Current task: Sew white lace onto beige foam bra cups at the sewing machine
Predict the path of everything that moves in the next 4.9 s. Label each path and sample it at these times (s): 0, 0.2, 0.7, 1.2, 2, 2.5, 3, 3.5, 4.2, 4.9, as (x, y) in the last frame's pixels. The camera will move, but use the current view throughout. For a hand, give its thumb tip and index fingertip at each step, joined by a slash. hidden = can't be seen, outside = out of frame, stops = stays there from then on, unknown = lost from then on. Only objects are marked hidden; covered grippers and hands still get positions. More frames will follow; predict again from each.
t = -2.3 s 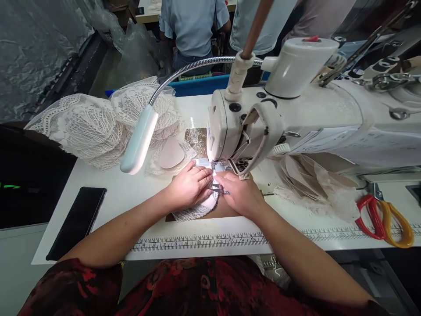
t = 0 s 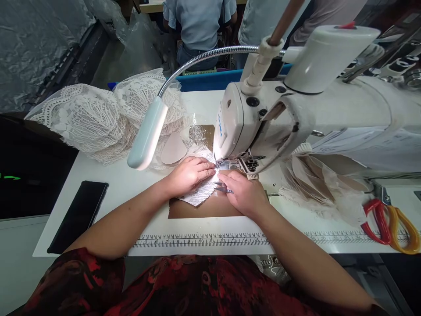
beige foam bra cup with white lace: (199, 183) (200, 179) (201, 178) (204, 227) (234, 242) (238, 240) stops
beige foam bra cup with white lace: (174, 149) (174, 149) (174, 149) (174, 149) (181, 199) (183, 211) (189, 209) (191, 213) (194, 217) (195, 220)
small metal thread snips: (222, 188) (223, 187) (225, 183) (229, 195) (243, 218) (214, 188) (219, 190) (217, 190) (210, 189) (212, 188)
left hand: (208, 177)/(216, 172) (206, 174)/(215, 168) (208, 177)/(213, 167) (192, 185)/(196, 174) (186, 181)/(187, 177) (190, 192)/(195, 179) (186, 193)/(199, 178) (197, 198)/(198, 190) (207, 195)/(209, 194) (210, 198)/(210, 198)
right hand: (230, 187)/(218, 174) (230, 187)/(217, 172) (228, 185)/(217, 175) (222, 197)/(211, 190) (237, 221)/(231, 222) (203, 197)/(207, 199) (209, 201)/(208, 198) (206, 197)/(208, 198) (210, 194)/(202, 186) (205, 196)/(204, 185)

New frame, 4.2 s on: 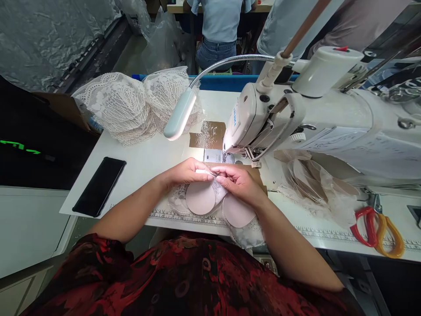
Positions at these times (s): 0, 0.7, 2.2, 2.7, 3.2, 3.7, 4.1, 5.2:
beige foam bra cup with white lace: (201, 196) (202, 198) (203, 189) (204, 188) (207, 187) (206, 185) (214, 183) (215, 176)
small metal thread snips: (217, 175) (218, 175) (228, 181) (227, 190) (223, 197) (224, 198) (225, 190) (234, 179)
left hand: (214, 179)/(215, 180) (216, 181)/(216, 183) (203, 175)/(203, 181) (201, 176)/(201, 185) (199, 176)/(201, 186) (199, 177)/(200, 187) (208, 184)/(206, 194) (219, 203)/(220, 207)
right hand: (217, 178)/(210, 172) (212, 179)/(212, 172) (219, 178)/(221, 182) (224, 184)/(220, 184) (226, 186)/(219, 188) (224, 187)/(220, 186) (226, 184)/(222, 184) (226, 175)/(228, 179)

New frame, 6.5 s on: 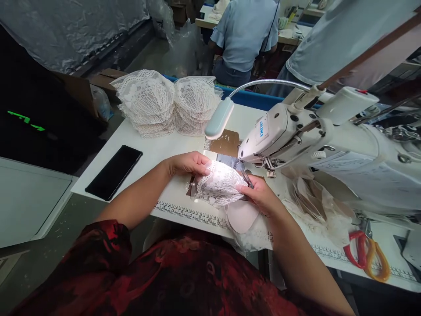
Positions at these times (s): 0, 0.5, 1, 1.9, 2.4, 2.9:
left hand: (211, 175)/(207, 176) (211, 184)/(214, 183) (217, 173)/(208, 178) (212, 186)/(219, 182) (216, 185)/(205, 188) (210, 166)/(202, 171)
right hand: (236, 185)/(229, 173) (237, 188)/(234, 180) (238, 188)/(236, 180) (237, 188)/(236, 179) (236, 186)/(241, 185) (238, 187)/(242, 183)

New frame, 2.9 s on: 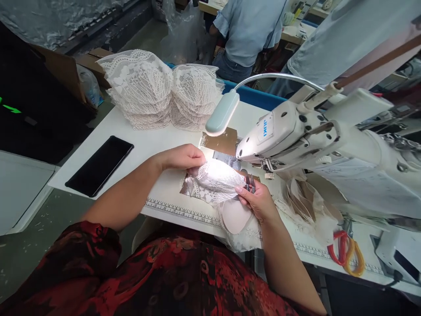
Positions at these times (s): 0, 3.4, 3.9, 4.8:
beige foam bra cup with white lace: (217, 180) (206, 176) (203, 173) (206, 183)
scissors with red and yellow handles: (346, 248) (284, 244) (221, 193) (236, 189)
left hand: (207, 164)/(198, 169) (203, 163)/(211, 163) (203, 162)/(206, 165) (220, 171)/(220, 173)
right hand: (235, 187)/(239, 182) (280, 261)/(272, 228) (216, 197)/(208, 167) (230, 190)/(233, 174)

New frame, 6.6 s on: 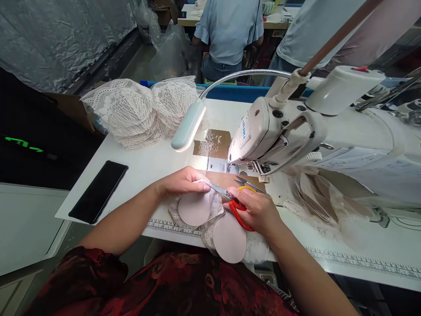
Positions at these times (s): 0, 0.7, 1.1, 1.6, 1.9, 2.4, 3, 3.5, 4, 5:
beige foam bra cup with white lace: (195, 207) (195, 209) (194, 210) (194, 214) (191, 217) (192, 218) (194, 218) (194, 211) (197, 208) (194, 203)
small metal thread snips: (249, 184) (249, 184) (249, 184) (249, 184) (249, 184) (249, 184) (249, 184) (249, 184) (249, 184) (241, 181)
scissors with red and yellow handles: (235, 199) (234, 196) (233, 198) (235, 203) (233, 200) (233, 202) (235, 198) (274, 220) outside (402, 245)
left hand: (210, 189)/(208, 194) (212, 189)/(205, 195) (210, 191)/(207, 197) (211, 193)/(209, 200) (212, 195)/(196, 197) (213, 195)/(196, 197) (215, 197)/(207, 204) (210, 195)/(216, 190) (215, 190)/(214, 189) (208, 191)/(196, 193)
right hand: (227, 203)/(227, 192) (229, 197)/(227, 186) (226, 202)/(225, 189) (231, 201)/(229, 195) (223, 204)/(226, 191) (229, 200)/(228, 194) (226, 197)/(229, 188) (269, 225)/(265, 203) (413, 273)/(418, 280) (255, 193)/(242, 182)

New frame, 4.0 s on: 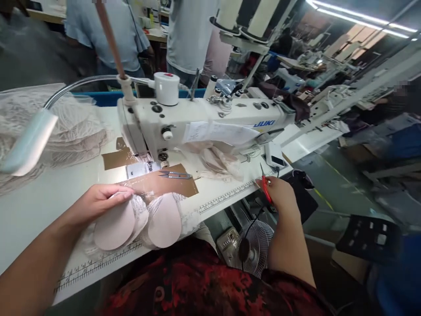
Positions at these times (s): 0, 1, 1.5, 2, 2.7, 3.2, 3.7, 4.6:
beige foam bra cup with white lace: (117, 224) (110, 222) (131, 196) (139, 193) (135, 186) (132, 183) (128, 179) (129, 179)
small metal thread snips: (176, 175) (166, 175) (160, 192) (160, 187) stops
scissors with red and yellow handles: (266, 185) (253, 169) stops
left hand: (131, 195)/(135, 195) (122, 201)/(112, 209) (136, 177)/(139, 168) (141, 193)/(147, 179) (135, 188)/(146, 172) (142, 186)/(149, 176) (139, 181)/(145, 170) (138, 183)/(146, 174)
right hand: (258, 180)/(262, 182) (177, 180)/(166, 176) (159, 191)/(154, 191) (161, 187)/(154, 182) (158, 186)/(153, 180) (163, 185)/(154, 181) (163, 184)/(150, 178) (163, 181)/(152, 175)

